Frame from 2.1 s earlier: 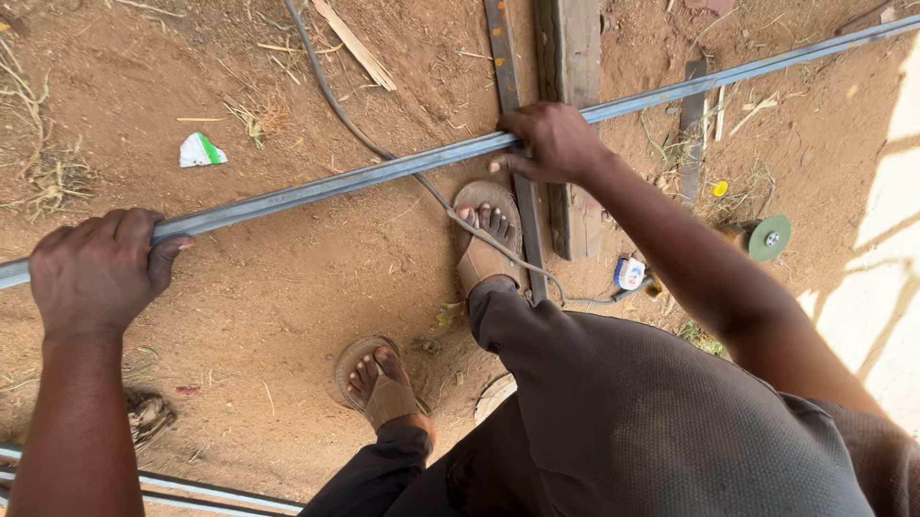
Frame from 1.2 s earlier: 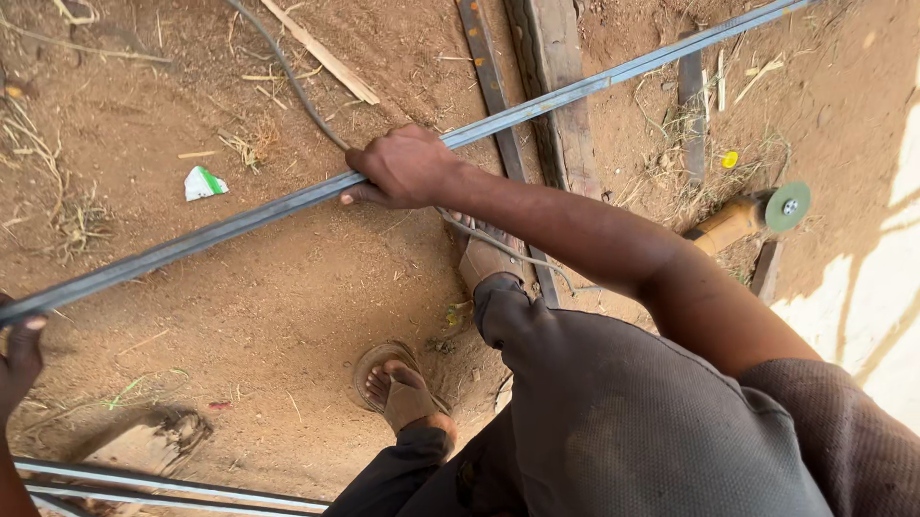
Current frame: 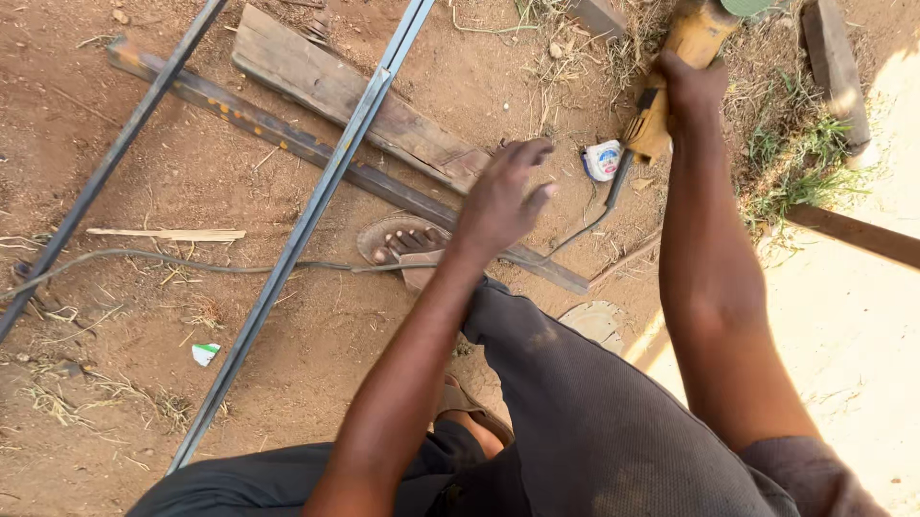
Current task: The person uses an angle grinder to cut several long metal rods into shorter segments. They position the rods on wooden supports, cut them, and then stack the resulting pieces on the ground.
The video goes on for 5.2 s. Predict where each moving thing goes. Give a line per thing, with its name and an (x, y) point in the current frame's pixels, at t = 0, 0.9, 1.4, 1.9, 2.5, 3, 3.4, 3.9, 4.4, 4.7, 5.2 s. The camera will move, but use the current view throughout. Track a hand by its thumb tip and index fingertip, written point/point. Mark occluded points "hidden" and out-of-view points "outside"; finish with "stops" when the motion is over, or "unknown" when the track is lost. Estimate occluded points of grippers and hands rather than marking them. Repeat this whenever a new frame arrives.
yellow angle grinder with green disc: (694, 50) (609, 102) (542, 101) (526, 114) (565, 100) (575, 84) (644, 68) (634, 123) outside stops
pair of long square metal rods: (342, 155) (342, 155) (342, 155) (342, 155) (342, 155) (342, 155) (342, 155) (342, 155) (289, 183) (242, 230) (242, 207)
shorter square metal rod: (237, 349) (237, 349) (161, 332) (160, 336) (164, 331) (164, 331) (164, 331) (139, 338) (131, 324) (103, 342) (133, 335)
left hand: (557, 189)/(548, 144) (566, 246)/(563, 190) (242, 193)/(230, 184) (258, 212)/(256, 208) (568, 205)/(551, 208) (581, 207)/(546, 173) (365, 212)/(370, 197) (110, 346)/(102, 349) (125, 328)/(123, 339) (103, 347)/(96, 358) (142, 343)/(121, 348)
right hand: (662, 63)/(693, 59) (594, 134)/(579, 101) (552, 136)/(540, 92) (551, 134)/(541, 105) (583, 123)/(557, 94) (565, 114)/(563, 91) (632, 75)/(655, 50) (649, 78)/(691, 70) (280, 154)/(258, 132) (188, 240)/(169, 234) (231, 209)/(223, 203)

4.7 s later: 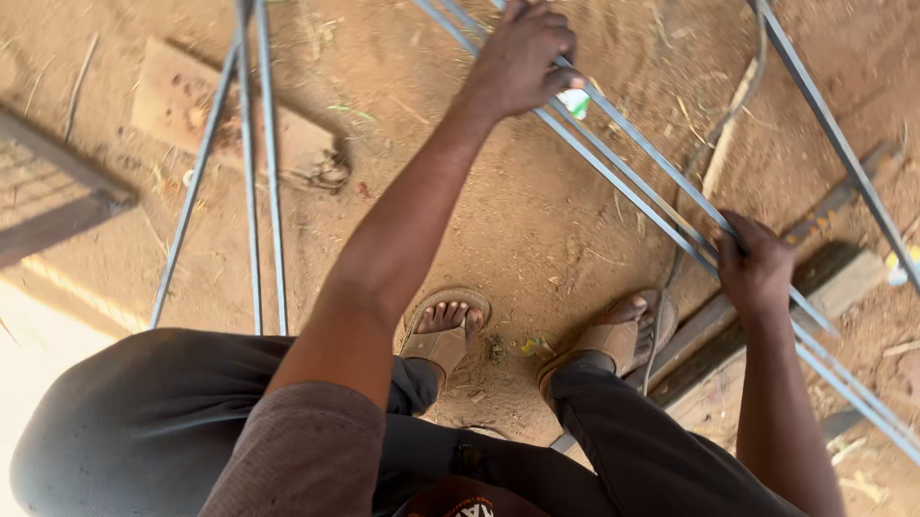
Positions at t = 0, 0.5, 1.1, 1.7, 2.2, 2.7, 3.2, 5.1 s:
pair of long square metal rods: (704, 256) (715, 250) (719, 243) (709, 238) (714, 249) (799, 255) (821, 250) (755, 246)
shorter square metal rod: (582, 85) (567, 101) (575, 107) (563, 107) (556, 111) (488, 138) (491, 172) (491, 172)
left hand: (579, 86)/(560, 70) (554, 107)/(559, 90) (557, 115)/(561, 95) (552, 112)/(552, 100) (543, 118)/(540, 103) (524, 167)/(515, 147) (599, 135)/(634, 89) unknown
right hand: (721, 225)/(724, 207) (721, 247)/(726, 241) (710, 247)/(716, 237) (703, 243)/(713, 227) (709, 245)/(715, 235) (684, 263)/(693, 244) (766, 240)/(822, 206) (741, 234)/(755, 218)

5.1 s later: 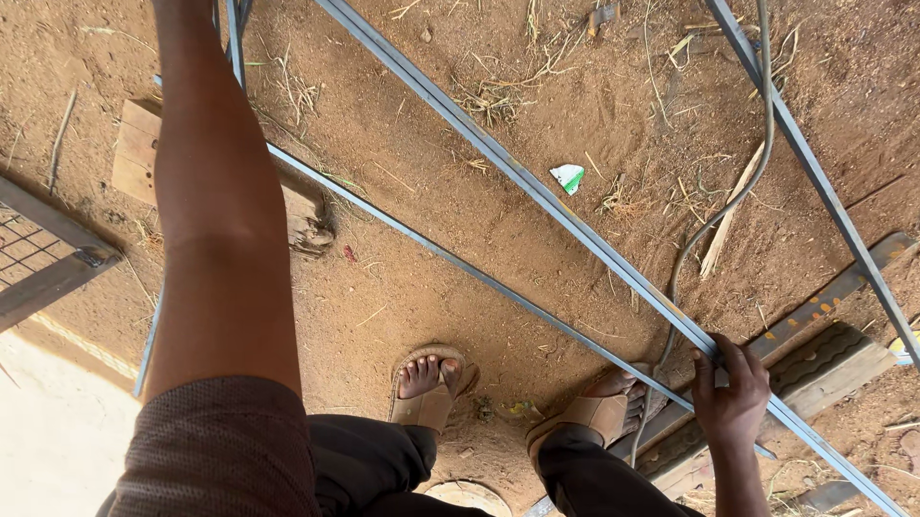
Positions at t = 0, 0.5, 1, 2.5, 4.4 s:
pair of long square metal rods: (712, 349) (707, 351) (709, 352) (658, 396) (674, 386)
shorter square metal rod: (460, 263) (460, 263) (460, 263) (516, 212) (509, 214)
right hand: (700, 352)/(714, 338) (698, 353)/(714, 337) (680, 360)/(707, 347) (610, 337)/(622, 329) (606, 321)/(617, 321)

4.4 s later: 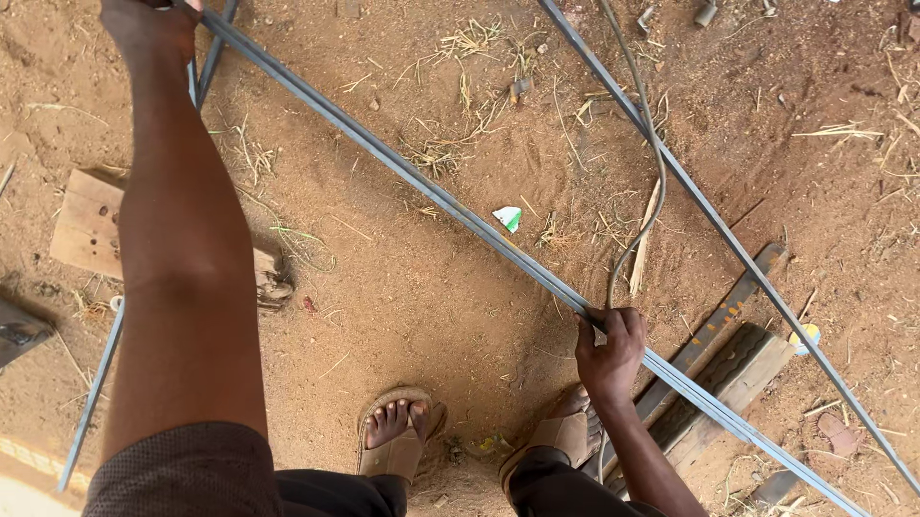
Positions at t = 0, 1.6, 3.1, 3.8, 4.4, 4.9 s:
yellow angle grinder with green disc: hidden hidden outside outside (801, 440) (739, 341)
pair of long square metal rods: (651, 360) (630, 355) (656, 345) (634, 325) (666, 354) (692, 370)
shorter square metal rod: (482, 230) (484, 235) (466, 243) (483, 231) (502, 228) (507, 217)
left hand: (191, 4)/outside (284, 33)/(273, 41) (547, 288)/(546, 280) (553, 279)/(543, 273) (586, 326)/(560, 287) (601, 336)/(565, 288)
right hand: (582, 315)/(591, 313) (576, 315)/(585, 313) (744, 510)/outside outside (803, 450)/(785, 407) (743, 333)/(739, 317)

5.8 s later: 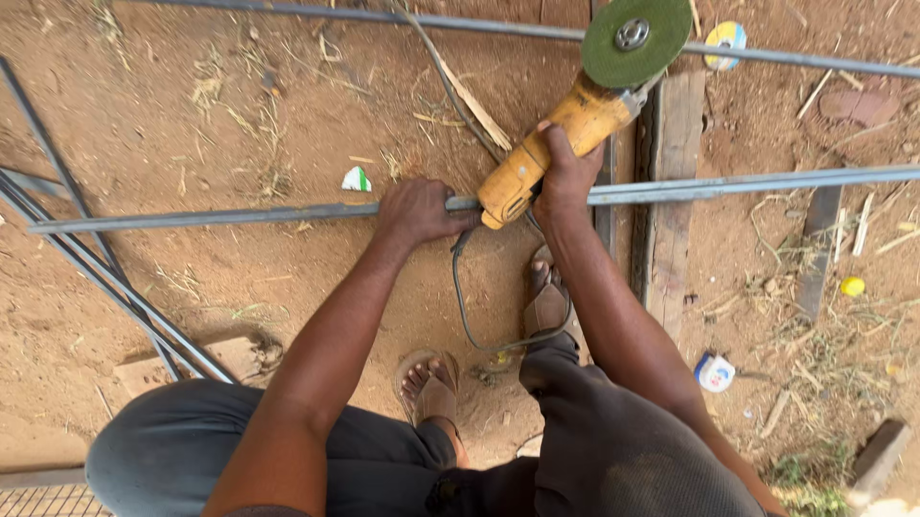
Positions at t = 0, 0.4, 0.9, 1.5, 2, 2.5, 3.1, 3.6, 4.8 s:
yellow angle grinder with green disc: (578, 126) (637, 126) (850, 228) (768, 233) (767, 235) stops
pair of long square metal rods: (604, 195) (587, 191) (593, 179) (597, 183) stops
right hand: (547, 125)/(572, 112) (601, 137)/(614, 121) (817, 251)/(833, 212) (743, 259)/(763, 227) (736, 262)/(764, 226) (736, 251)/(764, 215) stops

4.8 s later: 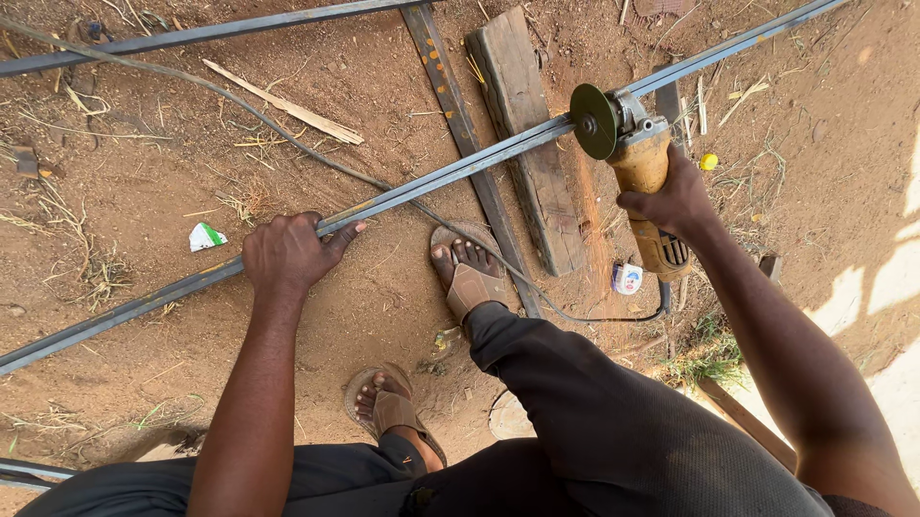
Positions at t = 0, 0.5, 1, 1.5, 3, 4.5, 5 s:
yellow angle grinder with green disc: (641, 169) (645, 172) (644, 173) (640, 198) (650, 193) stops
pair of long square metal rods: (473, 164) (475, 165) (476, 167) (471, 175) (485, 181) stops
shorter square metal rod: (221, 270) (226, 270) (222, 268) (216, 251) (233, 277) stops
left hand: (361, 234)/(317, 239) (364, 235)/(319, 237) (364, 234)/(318, 237) (359, 229)/(312, 243) (374, 242)/(327, 244) stops
right hand: (621, 201)/(644, 159) (625, 205)/(648, 165) (624, 209)/(649, 165) (619, 222)/(644, 191) (630, 224)/(653, 183) stops

